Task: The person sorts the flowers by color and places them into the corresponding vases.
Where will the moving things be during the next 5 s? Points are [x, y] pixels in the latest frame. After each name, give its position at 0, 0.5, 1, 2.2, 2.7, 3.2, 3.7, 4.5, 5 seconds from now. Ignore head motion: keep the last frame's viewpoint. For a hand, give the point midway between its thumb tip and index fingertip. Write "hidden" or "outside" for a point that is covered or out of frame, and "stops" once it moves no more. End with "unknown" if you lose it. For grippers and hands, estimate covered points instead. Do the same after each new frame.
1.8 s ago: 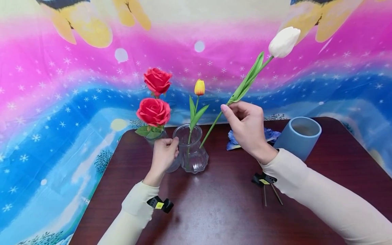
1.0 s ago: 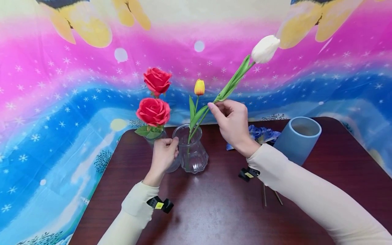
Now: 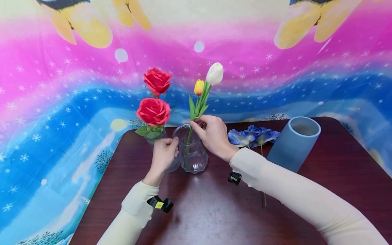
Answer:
white tulip: [204, 99] [194, 106] [188, 110] [185, 117] stops
left hand: [179, 145] [178, 145] [178, 145] [179, 145] [182, 149] [189, 150] [200, 149] [219, 149] [229, 151]
right hand: [193, 123] [189, 132] [188, 135] [189, 135] [198, 133] [212, 129] [229, 124] [275, 111] [296, 112]

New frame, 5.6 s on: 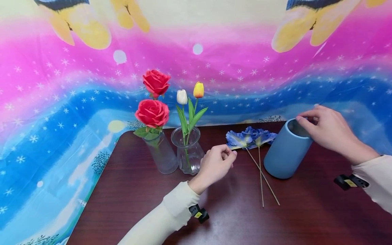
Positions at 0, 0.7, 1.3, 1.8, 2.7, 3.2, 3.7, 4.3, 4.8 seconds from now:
blue iris with long stem: [259, 142] [259, 142] [259, 142] [259, 142] [259, 142] [261, 141] [261, 134] [258, 125] [252, 116]
left hand: [238, 156] [244, 162] [254, 162] [260, 160] [261, 163] [264, 163] [265, 156] [265, 149] [262, 142]

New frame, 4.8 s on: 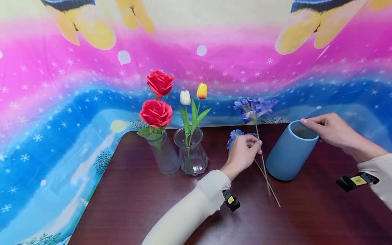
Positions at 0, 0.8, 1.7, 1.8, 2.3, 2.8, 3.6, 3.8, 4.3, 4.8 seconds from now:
blue iris with long stem: [255, 118] [240, 110] [233, 95] [232, 92] [229, 83] [236, 78] [256, 85] [260, 86] [269, 93] [284, 98]
left hand: [264, 143] [259, 133] [256, 119] [256, 116] [260, 106] [268, 97] [278, 103] [282, 104] [287, 111] [296, 120]

